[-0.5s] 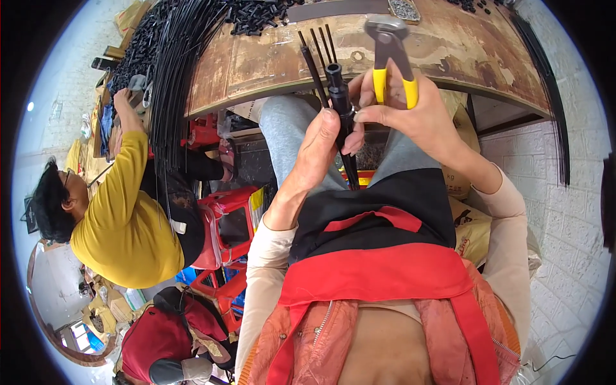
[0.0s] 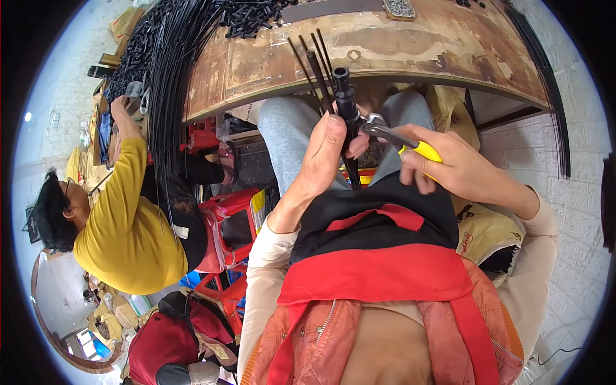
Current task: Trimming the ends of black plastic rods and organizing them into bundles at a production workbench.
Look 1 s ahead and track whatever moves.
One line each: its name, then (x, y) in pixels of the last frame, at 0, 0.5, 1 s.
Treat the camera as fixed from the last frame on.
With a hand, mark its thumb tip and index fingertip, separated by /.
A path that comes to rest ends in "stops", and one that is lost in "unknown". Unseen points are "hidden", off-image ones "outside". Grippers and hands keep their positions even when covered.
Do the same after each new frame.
yellow-handled end-cutting pliers: (402, 142) (406, 140) (402, 117)
right hand: (405, 154)/(396, 147) (405, 151)/(420, 165) (409, 131)/(410, 124)

